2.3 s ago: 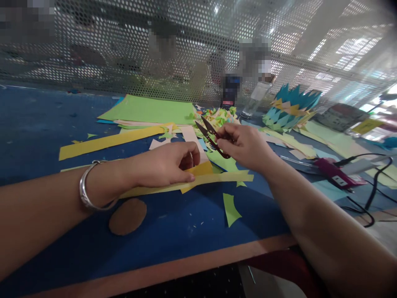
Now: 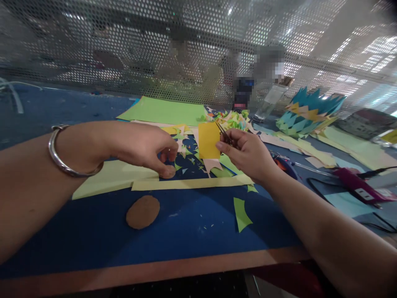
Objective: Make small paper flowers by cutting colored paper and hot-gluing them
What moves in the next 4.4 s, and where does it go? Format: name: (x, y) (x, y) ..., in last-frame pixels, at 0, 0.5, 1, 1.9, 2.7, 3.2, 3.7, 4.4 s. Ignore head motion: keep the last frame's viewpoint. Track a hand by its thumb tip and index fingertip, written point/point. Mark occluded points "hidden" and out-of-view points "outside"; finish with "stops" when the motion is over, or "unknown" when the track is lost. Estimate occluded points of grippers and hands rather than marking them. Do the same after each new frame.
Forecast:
small metal thread snips: (226, 137) (225, 137) (224, 135) (219, 146) (218, 147) (222, 132) (225, 133) (221, 138)
yellow paper piece: (209, 140) (207, 143) (207, 138) (200, 140) (199, 140) (206, 138) (198, 128) (202, 128)
small cardboard disc: (167, 171) (188, 154) (204, 150) (205, 149) (204, 150) (205, 151) (200, 143) (203, 144)
left hand: (169, 173)/(170, 164) (190, 154)/(190, 152) (213, 149)/(204, 144) (215, 153)/(211, 148) (216, 154)/(210, 148) (217, 152)/(209, 137) (210, 140)/(208, 136) (216, 142)/(215, 139)
right hand: (216, 144)/(223, 148) (215, 146)/(220, 149) (211, 146)/(219, 148) (207, 160)/(208, 146) (205, 160)/(208, 146) (209, 150)/(219, 135) (216, 137)/(220, 135) (212, 143)/(218, 154)

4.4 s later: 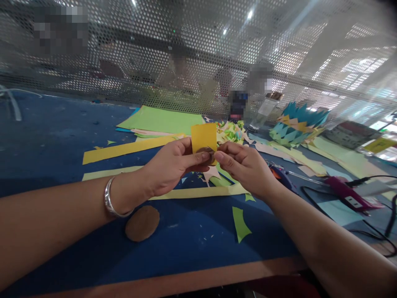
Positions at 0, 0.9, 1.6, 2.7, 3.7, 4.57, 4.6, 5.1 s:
small metal thread snips: (221, 150) (221, 151) (217, 154) (225, 150) (213, 148) stops
yellow paper piece: (204, 141) (205, 141) (210, 140) (209, 142) (205, 132) (208, 132) (208, 132) (215, 136)
small cardboard disc: (205, 156) (206, 157) (203, 157) (205, 156) (196, 145) (197, 145) (197, 145) (201, 149)
left hand: (217, 154)/(216, 150) (218, 158)/(221, 150) (213, 155)/(211, 150) (215, 157)/(204, 146) (206, 142)/(200, 142) (207, 143)/(201, 142) (207, 143)/(201, 142) (211, 148)/(206, 147)

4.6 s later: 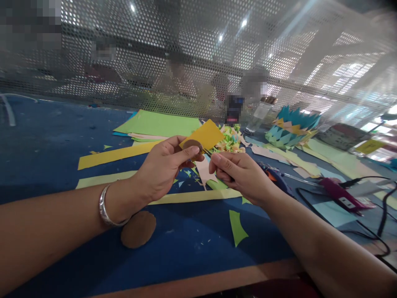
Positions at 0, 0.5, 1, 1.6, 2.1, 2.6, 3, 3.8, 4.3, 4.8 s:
small metal thread snips: (209, 153) (210, 154) (210, 161) (209, 159) (208, 159) (207, 155) (212, 159) (209, 155) (210, 158) (211, 159)
yellow paper piece: (204, 137) (211, 141) (213, 147) (213, 146) (214, 147) (211, 146) (210, 143) (213, 146) stops
small cardboard disc: (193, 150) (197, 154) (199, 158) (197, 156) (197, 158) (194, 156) (192, 152) (198, 156) stops
left hand: (203, 148)/(197, 147) (207, 153)/(202, 152) (210, 157)/(205, 157) (207, 155)/(204, 157) (206, 156)/(205, 157) (204, 154)/(202, 155) (202, 151)/(197, 151) (209, 157)/(204, 155) (211, 158)/(207, 158) (211, 157)/(205, 159)
right hand: (212, 153)/(214, 175) (212, 153)/(214, 174) (211, 154)/(214, 176) (210, 154)/(215, 175) (209, 155)/(214, 176) (208, 153)/(209, 171) (211, 152)/(204, 168) (211, 152)/(211, 173) (212, 155)/(216, 175) (213, 155)/(218, 176)

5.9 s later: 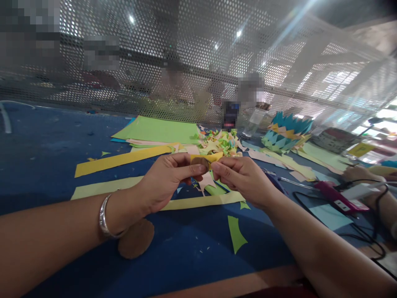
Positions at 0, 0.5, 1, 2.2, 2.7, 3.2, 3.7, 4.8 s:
small metal thread snips: (211, 166) (211, 165) (211, 167) (211, 166) (211, 167) (211, 168) (211, 170) (222, 165)
yellow paper piece: (212, 157) (211, 159) (211, 164) (208, 178) (208, 179) (207, 182) (205, 184) (208, 187)
left hand: (210, 167)/(202, 171) (209, 169)/(206, 171) (209, 172)/(205, 174) (207, 174)/(207, 172) (207, 174)/(207, 173) (208, 176)/(208, 177) (205, 179)/(205, 181) (211, 177)/(206, 178)
right hand: (212, 165)/(218, 183) (213, 167)/(219, 183) (211, 168)/(219, 183) (213, 172)/(224, 184) (213, 171)/(220, 183) (212, 173)/(220, 185) (211, 174)/(220, 187) (208, 174)/(212, 174)

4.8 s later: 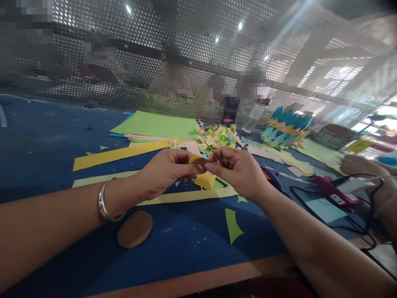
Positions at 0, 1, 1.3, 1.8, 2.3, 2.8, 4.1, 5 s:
small metal thread snips: (220, 158) (212, 151) (209, 155) (209, 157) (210, 157) (210, 158) (208, 161) (208, 164)
small cardboard disc: (200, 165) (196, 156) (197, 158) (198, 159) (199, 160) (199, 159) (199, 164) (199, 168)
left hand: (208, 170)/(203, 171) (205, 159)/(202, 161) (207, 162)/(204, 165) (210, 163)/(206, 169) (208, 163)/(202, 172) (208, 163)/(200, 172) (206, 168)/(201, 177) (205, 172)/(196, 181)
right hand: (205, 167)/(209, 167) (212, 153)/(211, 168) (209, 158)/(212, 175) (210, 160)/(217, 177) (210, 160)/(219, 178) (210, 163)/(222, 178) (209, 166)/(221, 178) (207, 167)/(226, 180)

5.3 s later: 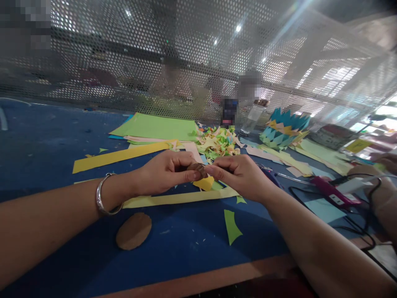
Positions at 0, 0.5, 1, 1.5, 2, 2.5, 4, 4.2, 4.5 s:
small metal thread snips: (207, 166) (212, 157) (221, 154) (221, 155) (221, 156) (220, 165) (205, 190) (202, 196) (204, 199)
yellow paper piece: (203, 183) (203, 183) (203, 183) (203, 183) (203, 183) (203, 183) (195, 160) stops
small cardboard disc: (197, 171) (195, 171) (185, 164) (181, 165) (177, 166) (177, 166) hidden hidden hidden
large cardboard disc: (134, 231) (134, 231) (134, 231) (134, 231) (136, 231) (196, 213) (196, 210) (195, 211) (200, 216)
left hand: (203, 176)/(194, 183) (202, 175)/(198, 178) (191, 169)/(174, 183) (180, 176)/(167, 178) (130, 230)/(140, 223) (204, 207)/(195, 205) (196, 162)/(198, 162) (194, 159)/(198, 159) (194, 158)/(198, 159)
right hand: (204, 168)/(221, 182) (208, 160)/(223, 177) (212, 157)/(230, 168) (211, 158)/(234, 167) (212, 164)/(229, 168) (217, 171)/(219, 173) (198, 207)/(199, 202) (198, 215)/(196, 200) (200, 220)/(198, 205)

